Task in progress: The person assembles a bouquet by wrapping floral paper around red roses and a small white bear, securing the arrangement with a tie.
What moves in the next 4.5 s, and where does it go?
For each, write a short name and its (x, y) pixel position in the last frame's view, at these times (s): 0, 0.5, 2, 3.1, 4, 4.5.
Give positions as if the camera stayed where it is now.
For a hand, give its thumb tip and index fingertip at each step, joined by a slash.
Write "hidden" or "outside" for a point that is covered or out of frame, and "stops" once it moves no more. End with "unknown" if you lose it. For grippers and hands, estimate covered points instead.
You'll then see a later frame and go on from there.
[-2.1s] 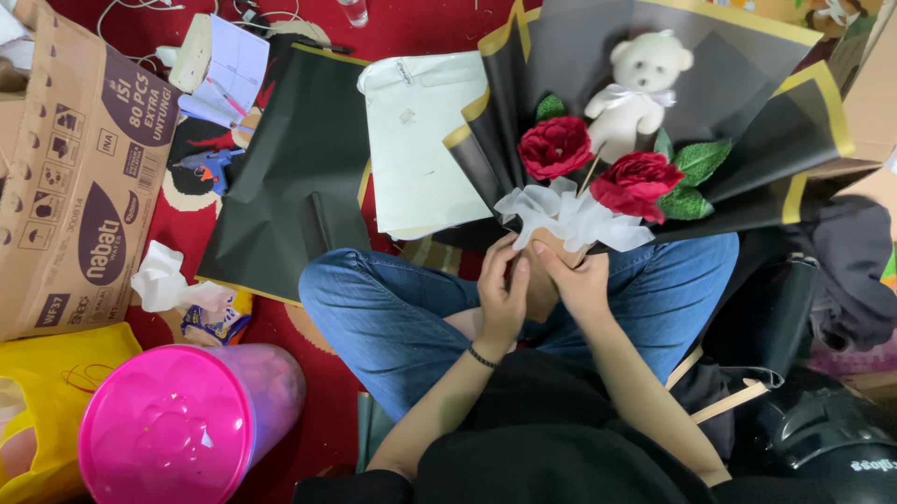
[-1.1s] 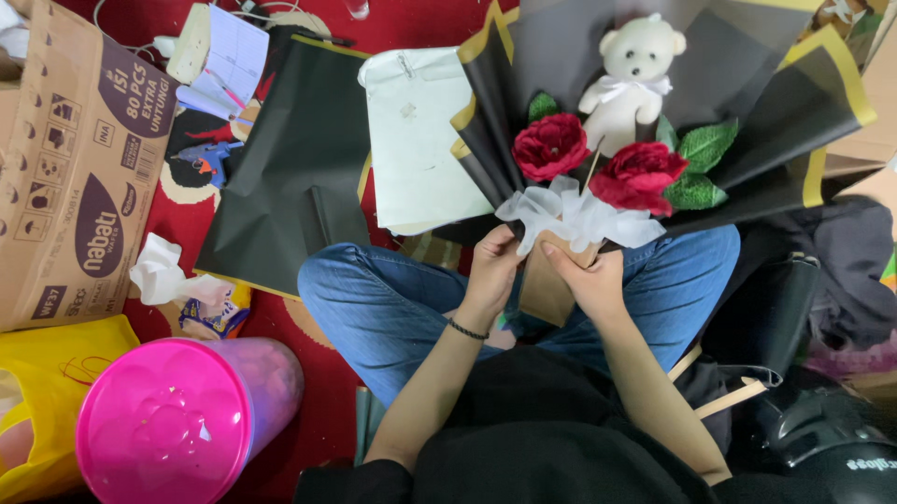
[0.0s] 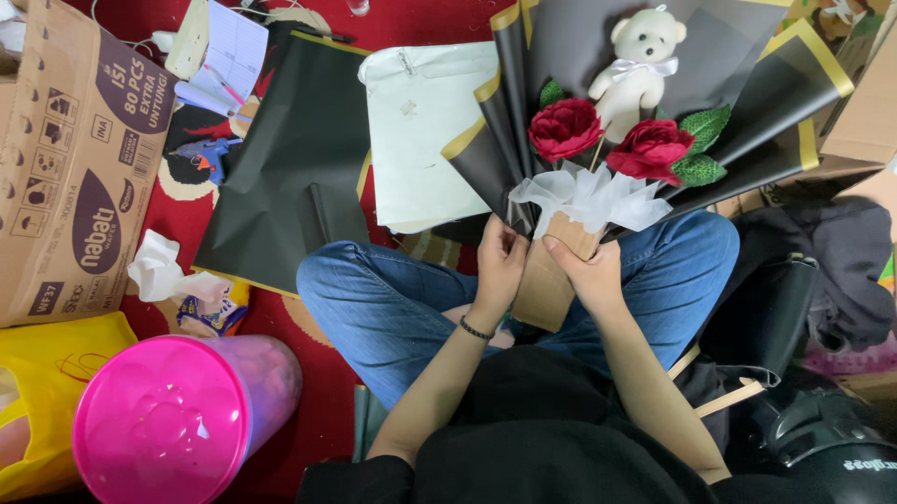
left hand: (522, 233)/(521, 217) (537, 245)/(537, 239) (553, 264)/(539, 230) (576, 286)/(536, 224) (577, 285)/(531, 230) (567, 277)/(519, 227)
right hand: (547, 244)/(567, 221) (547, 246)/(566, 227) (546, 228)/(565, 214) (548, 229)/(568, 215) (541, 241)/(557, 226) (528, 232)/(549, 213)

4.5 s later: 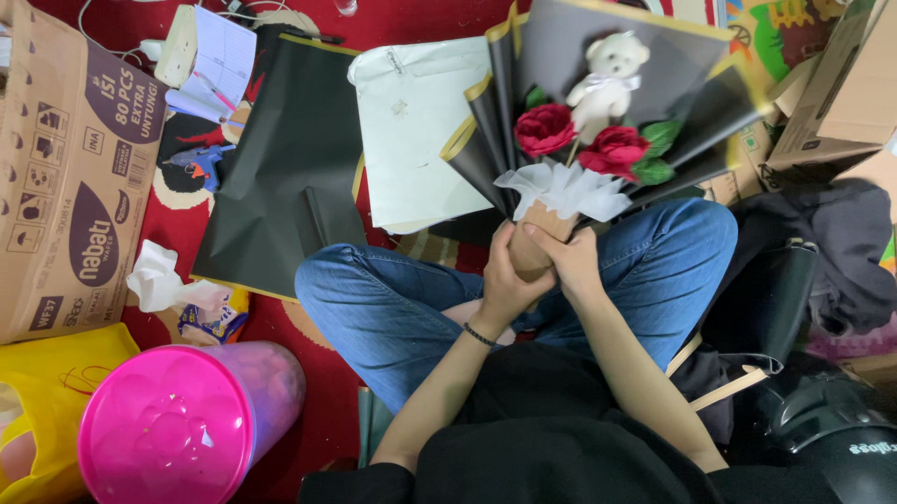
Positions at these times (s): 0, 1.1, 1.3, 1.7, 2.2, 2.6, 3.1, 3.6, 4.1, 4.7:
rose and teddy bear bouquet: (586, 137) (533, 161) (515, 161) (481, 164) (397, 112) (452, 88) stops
folded black gold-edged paper: (474, 165) (449, 181) (444, 184) (491, 161) (549, 133) (562, 123) (497, 139) (338, 135) (276, 41) (263, 35)
left hand: (563, 271)/(513, 223) (539, 283)/(457, 229) (530, 284)/(449, 231) (495, 286)/(422, 235) (448, 206)/(380, 175) (490, 175)/(432, 144) (495, 177)/(496, 164) (371, 162)/(350, 150) (318, 70)/(287, 58) (299, 70)/(284, 58)
right hand: (522, 227)/(543, 208) (552, 206)/(533, 201) (553, 224)/(535, 210) (506, 235)/(510, 221) (562, 194)/(574, 177) (566, 185)/(580, 166) (520, 204)/(530, 176) outside/(863, 253) (395, 313)/(406, 316) (422, 258)/(428, 258)

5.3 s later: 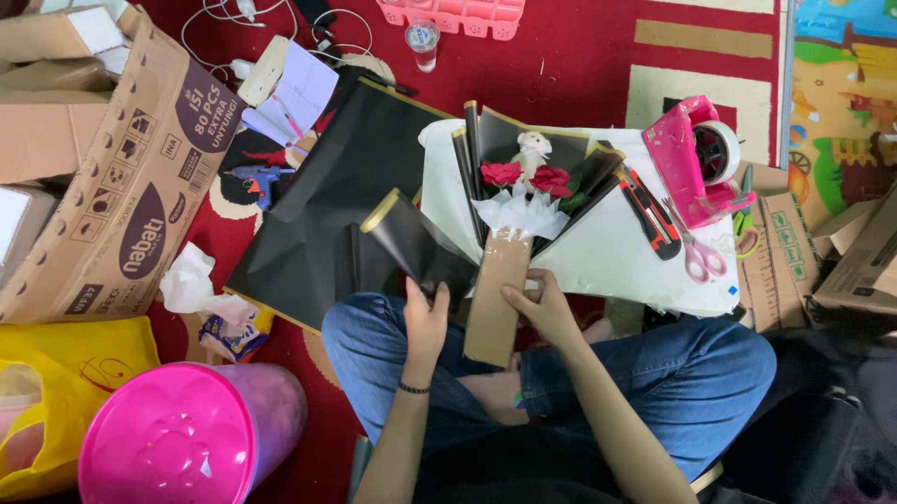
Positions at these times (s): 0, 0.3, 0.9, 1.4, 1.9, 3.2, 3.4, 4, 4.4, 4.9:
rose and teddy bear bouquet: (524, 196) (562, 228) (589, 259) (585, 250) (576, 242) (596, 247) (592, 248) (594, 244) (601, 236) (589, 247)
folded black gold-edged paper: (416, 248) (460, 265) (494, 275) (497, 266) (485, 261) (506, 258) (501, 260) (506, 263) (513, 261) (499, 261)
left hand: (441, 287)/(413, 265) (482, 304)/(468, 279) (521, 308)/(514, 282) (536, 304)/(524, 278) (539, 301)/(508, 276) (547, 305)/(528, 275) (529, 311)/(520, 287) (536, 319)/(539, 310) (536, 318)/(538, 312) (538, 311)/(535, 295)
right hand: (500, 288)/(522, 276) (538, 334)/(550, 316) (549, 343)/(568, 312) (561, 355)/(581, 312) (551, 321)/(594, 287) (554, 305)/(573, 292) (553, 309)/(568, 298) (552, 315)/(575, 298) (557, 311)/(579, 295) (550, 313)/(575, 293)

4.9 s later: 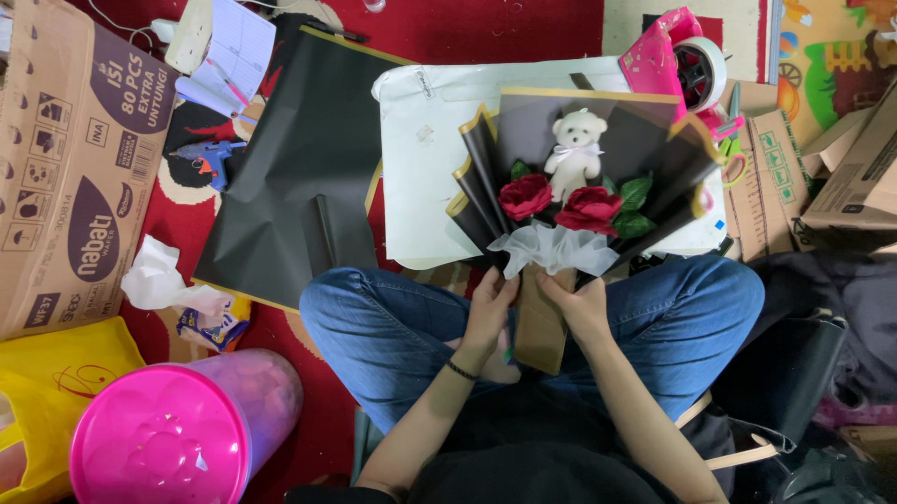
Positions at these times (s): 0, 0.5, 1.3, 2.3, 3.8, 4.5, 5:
left hand: (520, 276)/(516, 258) (525, 278)/(505, 265) (498, 275)/(507, 266) (505, 273)/(506, 262) (514, 276)/(513, 276) (518, 261)/(524, 262) (511, 264)/(513, 243)

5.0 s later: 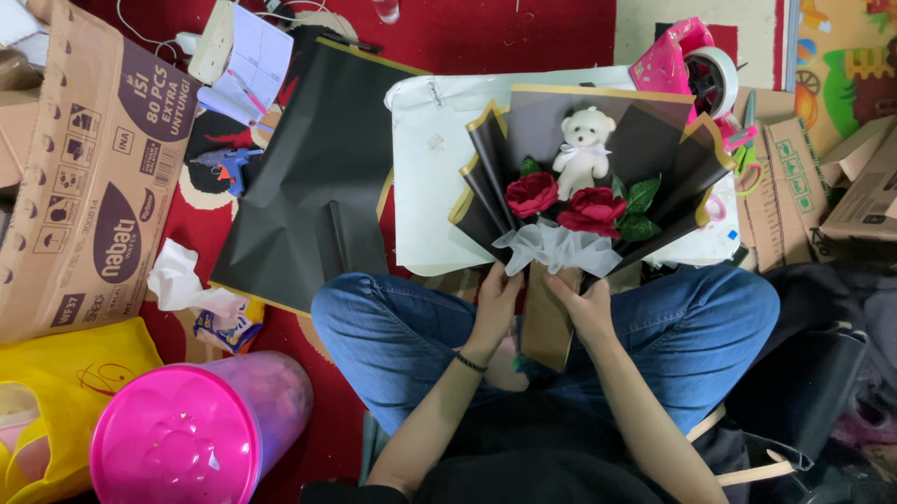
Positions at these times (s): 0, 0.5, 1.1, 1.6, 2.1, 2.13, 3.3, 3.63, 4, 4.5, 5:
rose and teddy bear bouquet: (575, 199) (585, 202) (589, 205) (582, 211) (586, 212) (585, 211) (600, 205) (610, 200) stops
folded black gold-edged paper: (476, 227) (488, 217) (492, 215) (491, 224) (482, 222) (482, 221) (499, 222) stops
left hand: (520, 271)/(522, 251) (527, 271)/(525, 247) (535, 277)/(528, 258) (529, 277)/(527, 274) (539, 272)/(520, 245) (539, 272)/(520, 244) (531, 275)/(536, 268) (544, 272)/(540, 263) (544, 270)/(542, 264) (544, 274)/(541, 268) (555, 281)/(543, 276)
right hand: (544, 276)/(562, 254) (547, 276)/(569, 253) (546, 273)/(571, 252) (550, 281)/(570, 259) (550, 294)/(569, 277) (548, 291)/(568, 273) (561, 282)/(584, 256) (565, 287)/(590, 262) (562, 281)/(590, 258) (555, 280)/(582, 257) (560, 282)/(582, 262)

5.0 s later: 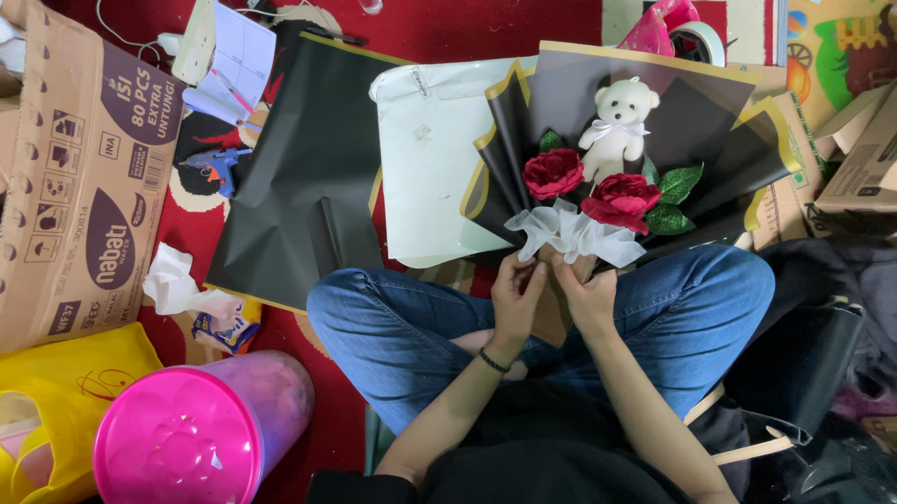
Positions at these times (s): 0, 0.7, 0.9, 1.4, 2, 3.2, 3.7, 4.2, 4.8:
rose and teddy bear bouquet: (600, 179) (625, 169) (630, 160) (628, 162) (628, 168) (615, 170) stops
folded black gold-edged paper: (489, 207) (510, 190) (517, 179) (521, 179) (523, 198) (506, 194) (498, 195) (496, 205) (491, 213)
left hand: (547, 266)/(536, 261) (566, 278)/(539, 249) (577, 281)/(546, 241) (573, 283)/(546, 242) (569, 282)/(542, 249) (547, 251)/(545, 244) (551, 251)/(548, 242) (548, 254)/(544, 236) (548, 255)/(541, 224)
right hand: (553, 267)/(575, 246) (563, 259)/(584, 239) (569, 249)/(591, 231) (566, 243)/(588, 226) (560, 244)/(581, 229) (568, 255)/(593, 238) (567, 260)/(589, 240) stops

